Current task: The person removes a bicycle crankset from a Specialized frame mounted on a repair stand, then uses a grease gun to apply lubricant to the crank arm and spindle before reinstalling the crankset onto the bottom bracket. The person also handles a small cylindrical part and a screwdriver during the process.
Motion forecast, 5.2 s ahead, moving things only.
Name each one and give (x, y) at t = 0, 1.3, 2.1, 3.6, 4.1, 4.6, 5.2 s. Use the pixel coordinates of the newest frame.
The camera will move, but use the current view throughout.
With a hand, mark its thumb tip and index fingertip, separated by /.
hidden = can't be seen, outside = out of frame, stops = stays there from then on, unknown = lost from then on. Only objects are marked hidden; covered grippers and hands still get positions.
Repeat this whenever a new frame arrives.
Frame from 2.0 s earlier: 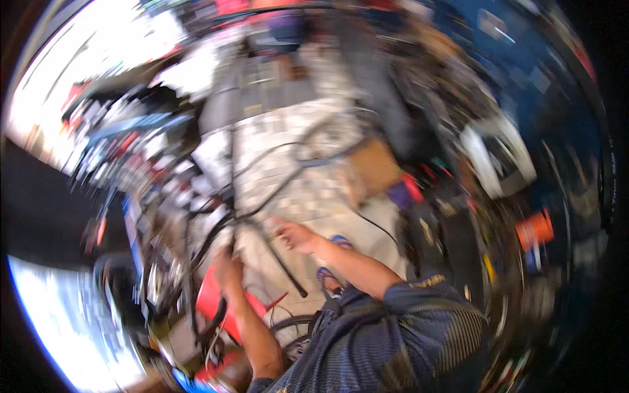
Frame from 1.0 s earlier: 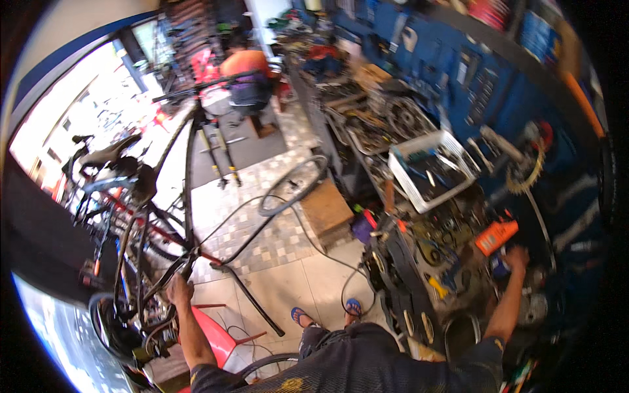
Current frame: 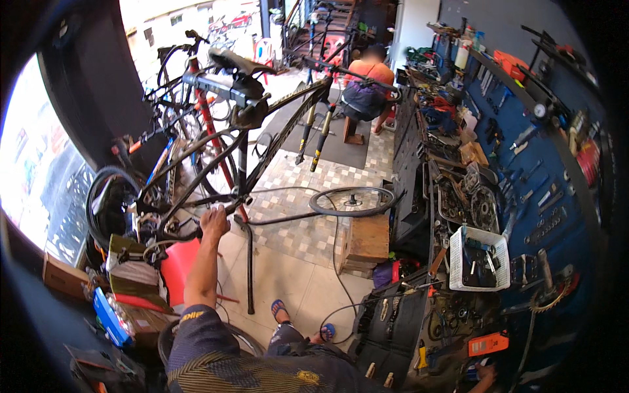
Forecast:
dark single crank arm with pedal: (531, 280) (531, 280) (531, 280) (531, 280) (531, 280) (531, 280) (543, 258)
left hand: (225, 221)/(220, 211) (233, 221)/(227, 215) (234, 221)/(228, 215) (237, 227)/(228, 220) (239, 221)/(228, 203) (447, 301)/(457, 284) (523, 279)/(528, 268)
right hand: (476, 365)/(487, 369) (216, 186)/(231, 184) (238, 191)/(243, 187) (225, 198)/(229, 185) (351, 304)/(373, 295) (469, 356)/(492, 357) (526, 297)/(536, 299)

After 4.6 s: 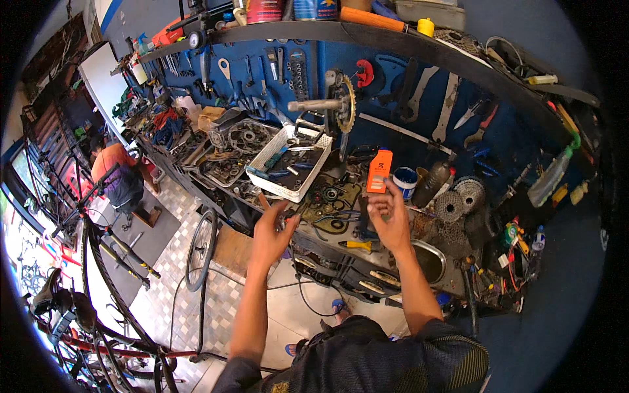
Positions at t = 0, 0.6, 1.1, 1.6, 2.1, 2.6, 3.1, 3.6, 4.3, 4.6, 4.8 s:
crankset with gold chainring and spindle: (343, 105) (338, 105) (337, 99) (315, 75) (362, 103) (427, 229) (409, 231) (428, 235) (439, 210) (412, 207) (395, 204)
dark single crank arm with pedal: (328, 100) (315, 98) (294, 67) (215, 76) (252, 158) (356, 205) (342, 210) (346, 217) stops
dirty olive-grey rag: (383, 219) (383, 219) (383, 219) (383, 219) (383, 219) (383, 219) (383, 219) (387, 224) (392, 189) (391, 204) (365, 234)
left hand: (295, 220)/(284, 204) (322, 127)/(316, 117) (289, 98)/(282, 92) (222, 104)/(216, 106) (257, 182)/(257, 185) (347, 226)/(343, 214) (336, 228)/(331, 217) (375, 226)/(376, 215) (394, 189)/(391, 191) (393, 215)/(393, 197) (376, 229)/(379, 208)
right hand: (369, 208)/(385, 180) (340, 129)/(354, 116) (342, 122)/(338, 116) (322, 89)/(301, 90) (379, 130)/(354, 126) (433, 253)/(437, 245) (407, 254)/(412, 245) (423, 255)/(427, 247) (435, 233)/(441, 227) (413, 226)/(426, 216) (395, 228)/(416, 211)

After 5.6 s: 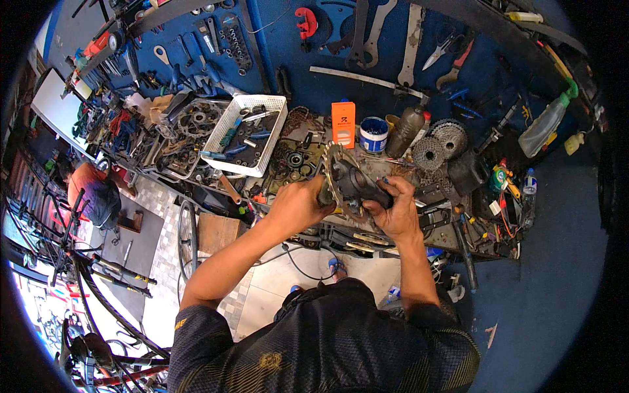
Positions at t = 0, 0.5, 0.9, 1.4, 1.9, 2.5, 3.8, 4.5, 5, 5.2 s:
crankset with gold chainring and spindle: (342, 183) (406, 158) (398, 166) (381, 187) (368, 191) (357, 193) (411, 168) (394, 174) (418, 200) (387, 196)
dirty olive-grey rag: (322, 199) (270, 194) (302, 162) (357, 176) (345, 190) (284, 163) (299, 195) (341, 192) (296, 192) (295, 189)
left hand: (329, 208)/(322, 189) (287, 190)/(282, 193) (301, 174)/(307, 152) (332, 182)/(341, 171) (324, 196)/(323, 188) (285, 166)/(292, 153) (291, 194)/(280, 185) (330, 188)/(327, 167) (293, 187)/(293, 173) (322, 212)/(321, 191)
right hand: (358, 206)/(389, 177) (413, 176)/(416, 160) (405, 184)/(403, 169) (386, 203)/(386, 180) (379, 208)/(371, 183) (376, 210)/(398, 174) (416, 190)/(407, 184) (405, 195)/(407, 179) (422, 218)/(426, 201) (395, 217)/(390, 202)

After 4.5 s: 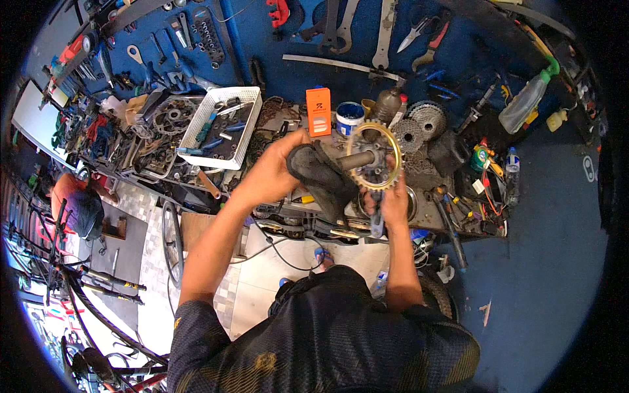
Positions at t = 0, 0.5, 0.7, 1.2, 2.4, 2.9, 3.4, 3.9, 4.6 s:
crankset with gold chainring and spindle: (372, 157) (399, 182) (367, 180) (262, 199) (225, 231) (204, 274) (200, 331) (207, 356) (205, 352)
dirty olive-grey rag: (319, 177) (275, 182) (274, 180) (272, 174) stops
left hand: (307, 174)/(303, 152) (272, 177)/(271, 163) (302, 200)/(300, 179) (278, 221)/(282, 204) (241, 245)/(217, 244) (219, 293)/(198, 289) (217, 345)/(193, 341) (224, 366)/(206, 363) (223, 363)/(204, 358)
right hand: (386, 177)/(386, 161) (405, 200)/(408, 182) (377, 200)/(371, 186) (286, 210)/(289, 183) (346, 127)/(351, 109) (246, 259)/(217, 282) (240, 323)/(217, 354) (261, 362)/(237, 387) (268, 367)/outside

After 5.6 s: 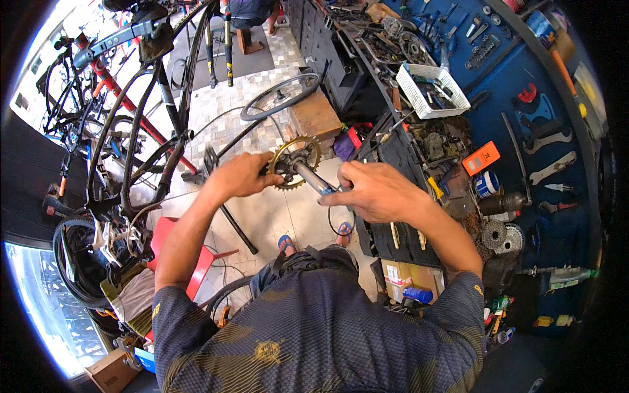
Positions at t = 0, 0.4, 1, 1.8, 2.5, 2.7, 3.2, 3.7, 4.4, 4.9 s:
crankset with gold chainring and spindle: (294, 163) (304, 164) (291, 157) (284, 152) (260, 144) (251, 143) (244, 145) (270, 142) (264, 134) (290, 153)
left hand: (282, 181)/(269, 168) (297, 178)/(298, 194) (303, 184)/(302, 182) (296, 171)/(297, 174) (276, 167)/(275, 166) (268, 164)/(269, 166) (260, 168)/(262, 165) (275, 168)/(273, 160) (273, 161)/(269, 151) (279, 181)/(273, 152)
right hand: (357, 199)/(337, 200) (349, 171)/(341, 143) (298, 182)/(313, 138) (308, 160)/(302, 132) (322, 190)/(299, 150) (346, 185)/(295, 158) (303, 221)/(288, 167) (320, 208)/(285, 170) (327, 231)/(321, 170) (337, 197)/(288, 175)

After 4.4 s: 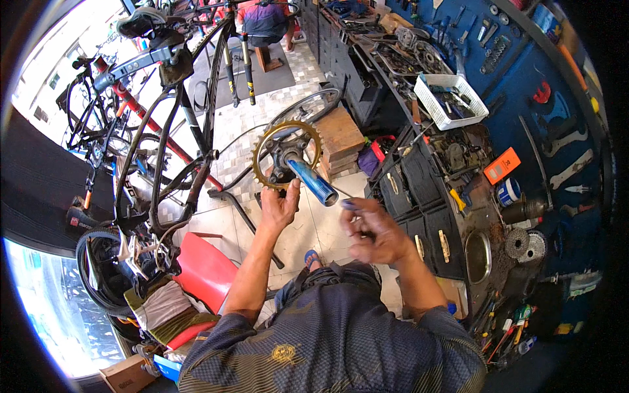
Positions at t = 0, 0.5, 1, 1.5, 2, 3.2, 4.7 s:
crankset with gold chainring and spindle: (287, 155) (313, 173) (311, 164) (307, 140) (298, 143) (297, 143) (349, 203)
left hand: (296, 181)/(292, 171) (303, 200)/(296, 172) (307, 192)/(300, 174) (309, 172)/(288, 142) (307, 173)/(289, 153) (309, 175)/(296, 160) (323, 212)/(320, 225)
right hand: (348, 249)/(341, 191) (358, 216)/(310, 196) (332, 217)/(325, 161) (337, 181)/(336, 135) (342, 176)/(317, 146) (346, 188)/(341, 151) (379, 157)/(347, 171)

